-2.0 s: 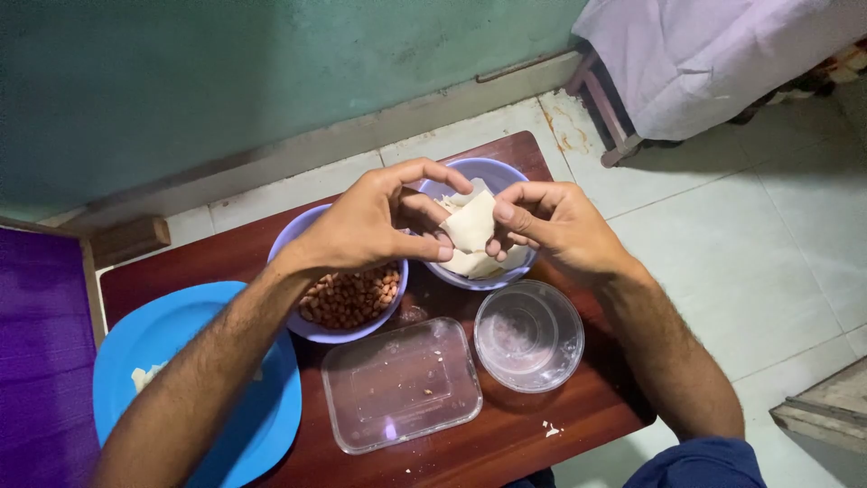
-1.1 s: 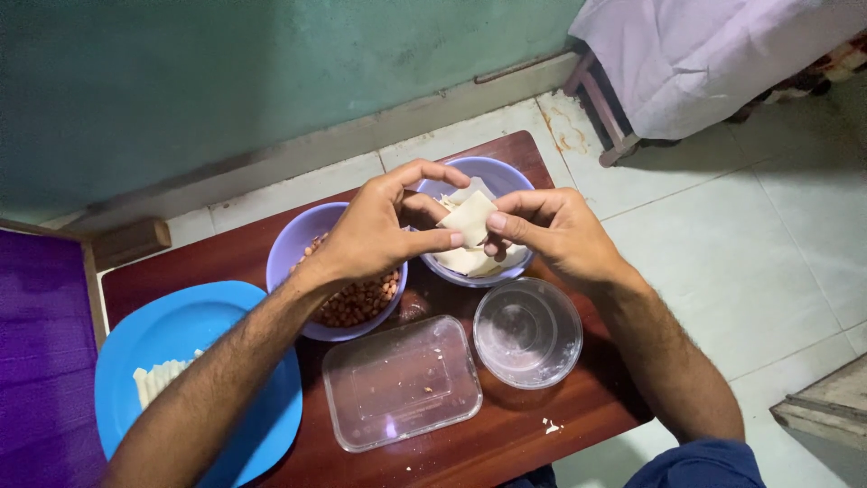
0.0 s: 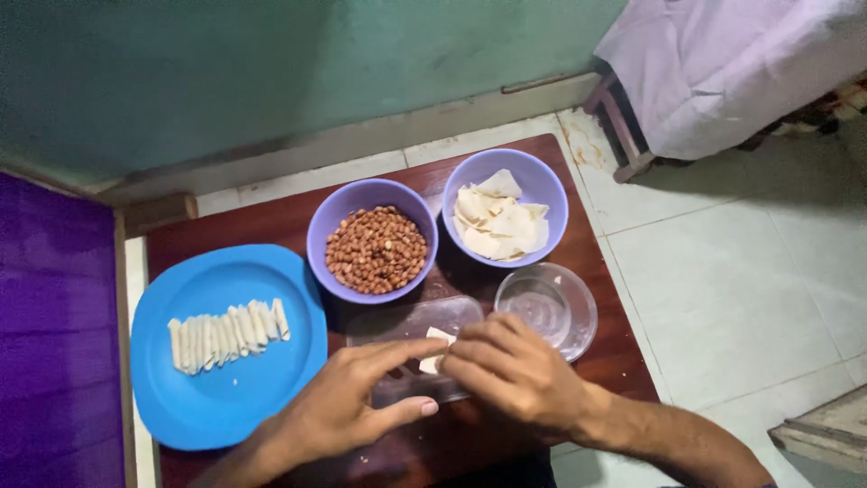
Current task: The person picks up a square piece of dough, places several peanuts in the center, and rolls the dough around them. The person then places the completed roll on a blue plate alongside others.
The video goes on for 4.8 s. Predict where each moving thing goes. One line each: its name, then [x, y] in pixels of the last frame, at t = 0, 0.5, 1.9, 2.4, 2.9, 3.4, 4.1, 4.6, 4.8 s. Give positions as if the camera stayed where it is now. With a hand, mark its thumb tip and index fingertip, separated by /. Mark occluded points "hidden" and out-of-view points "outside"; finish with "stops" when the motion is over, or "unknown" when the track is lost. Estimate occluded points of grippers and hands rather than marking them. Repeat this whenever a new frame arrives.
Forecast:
square piece of pale dough: [436, 350] [408, 365] [405, 348] [404, 351] [405, 348] stops
left hand: [435, 409]/[446, 343] [418, 409]/[400, 355] [424, 423]/[407, 374] [422, 416]/[406, 376] [422, 412]/[408, 377] [422, 412]/[406, 370] [424, 419]/[406, 372] [421, 423]/[403, 374] [416, 415]/[403, 372]
right hand: [447, 386]/[447, 359] [423, 387]/[414, 373] [409, 399]/[410, 371] [409, 393]/[416, 372] [414, 385]/[410, 365] [409, 386]/[414, 366] [411, 387]/[413, 364] [411, 382]/[412, 361] [426, 370]/[412, 352]

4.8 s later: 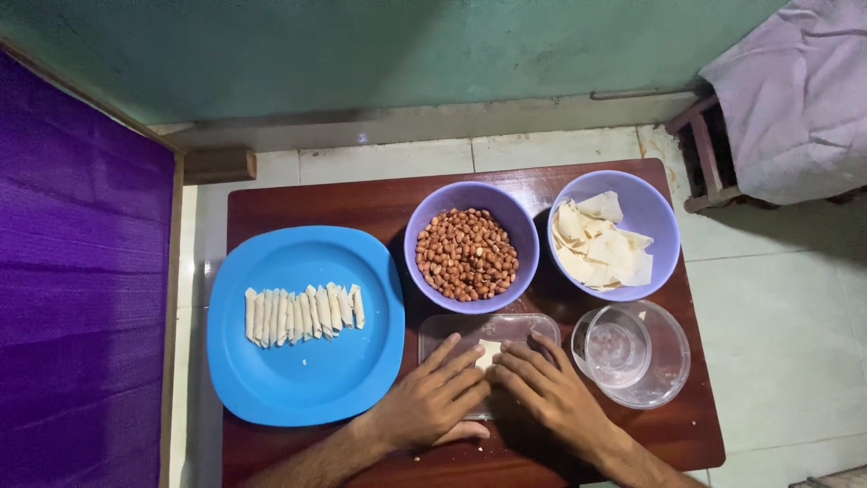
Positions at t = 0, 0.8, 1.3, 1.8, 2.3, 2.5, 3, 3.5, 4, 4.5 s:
square piece of pale dough: [488, 357] [488, 390] [491, 360] [488, 353] [492, 369] [489, 372] [483, 377] [489, 368] [486, 371] [481, 366]
left hand: [495, 434]/[485, 387] [484, 403]/[481, 365] [488, 388]/[482, 372] [497, 409]/[482, 375] [488, 394]/[482, 377] [479, 384]/[478, 368] [459, 391]/[480, 383] [471, 386]/[464, 397] [489, 422]/[477, 396] [486, 417]/[473, 390]
right hand: [507, 389]/[493, 367] [505, 388]/[501, 388] [505, 379]/[501, 344] [511, 376]/[497, 354] [497, 381]/[491, 342] [488, 389]/[478, 350] [497, 404]/[493, 365] [489, 400]/[480, 379] [508, 407]/[500, 379] [547, 319]/[509, 277]

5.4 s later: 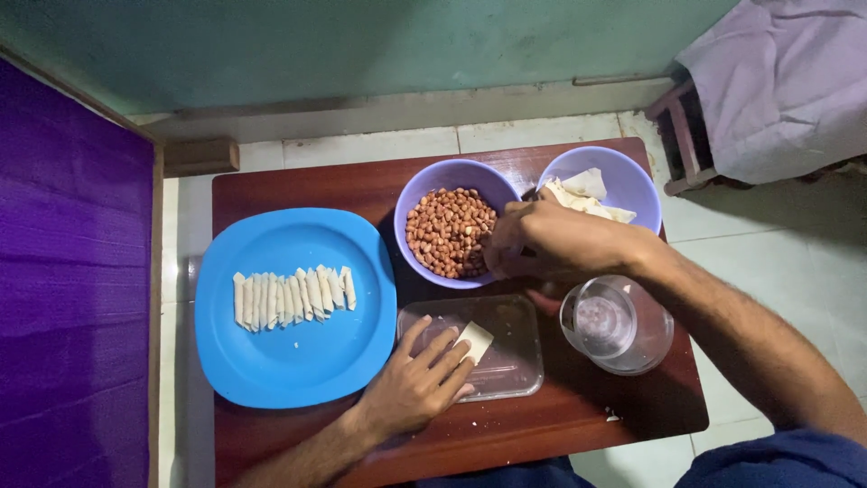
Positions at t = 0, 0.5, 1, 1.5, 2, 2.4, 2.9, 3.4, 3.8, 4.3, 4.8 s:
left hand: [475, 383]/[469, 362] [467, 364]/[469, 357] [468, 358]/[471, 356] [469, 362]/[468, 358] [464, 358]/[468, 355] [464, 358]/[467, 352] [465, 359]/[467, 353] [465, 358]/[466, 354] [465, 359]/[466, 353] [465, 352]/[465, 352] [467, 350]/[466, 353]
right hand: [507, 274]/[507, 276] [502, 363]/[484, 344] [483, 367]/[476, 356] [484, 368]/[478, 360] [485, 368]/[482, 365] [485, 362]/[482, 361] [485, 362]/[477, 355] [482, 364]/[483, 368] [482, 357]/[478, 353] stops

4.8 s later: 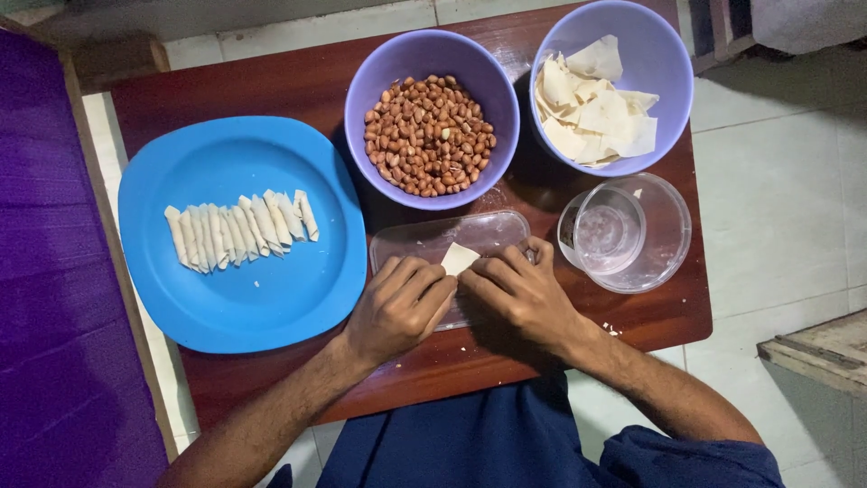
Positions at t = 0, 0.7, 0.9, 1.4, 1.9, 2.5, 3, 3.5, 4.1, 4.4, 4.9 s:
left hand: [453, 281]/[451, 284] [449, 280]/[451, 280] [447, 279]/[450, 282] [449, 278]/[449, 279] [449, 277]/[449, 278] [447, 273]/[448, 274] [442, 271]/[446, 271] [443, 270]/[449, 270] [443, 270]/[449, 268] stops

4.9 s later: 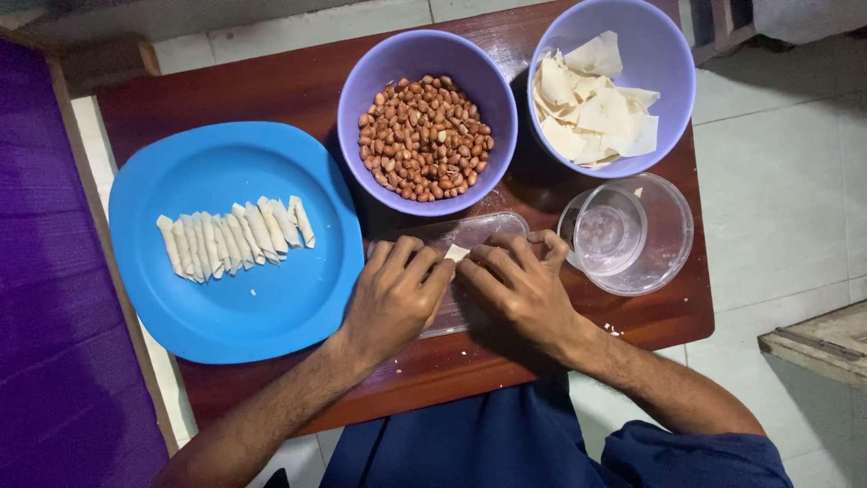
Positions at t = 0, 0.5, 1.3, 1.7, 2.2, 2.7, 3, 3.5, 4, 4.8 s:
square piece of pale dough: [457, 253] [456, 250] [455, 248] [455, 246] [454, 245] [449, 261] [458, 280] [445, 293] [475, 290] [511, 301]
left hand: [446, 271]/[450, 268] [452, 267]/[450, 265] [457, 258]/[447, 259] [455, 254]/[449, 256] [450, 256]/[452, 252] [471, 311]/[469, 304] [463, 312]/[460, 287] [457, 305]/[468, 301] [477, 299]/[488, 283] [516, 317]/[526, 302]
right hand: [463, 275]/[462, 267] [467, 271]/[462, 263] [461, 264]/[458, 257] [466, 263]/[459, 252] [469, 261]/[464, 257] [469, 261]/[471, 260] [471, 288]/[480, 280] [473, 326]/[469, 304] [596, 279]/[612, 247] [560, 344]/[565, 357]

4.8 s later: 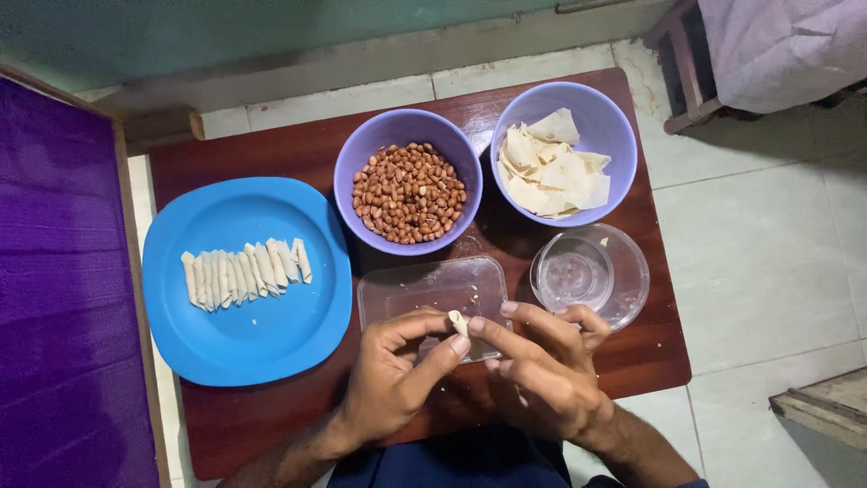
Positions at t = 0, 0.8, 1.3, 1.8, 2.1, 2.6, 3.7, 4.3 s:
square piece of pale dough: [459, 325] [466, 330] [463, 324] [457, 325] [455, 331] [450, 333] [434, 320] [433, 324]
left hand: [464, 340]/[476, 329] [463, 339]/[476, 327] [465, 334]/[475, 321] [462, 336]/[463, 328] [466, 339]/[459, 328] [464, 342]/[454, 322] [453, 332]/[442, 312] [448, 338]/[439, 318]
right hand: [496, 362]/[503, 376] [510, 403]/[510, 381] [483, 333]/[485, 319] [479, 342]/[478, 328] [477, 349]/[475, 330] [480, 350]/[466, 330] [475, 345]/[454, 318] [464, 343]/[471, 318]

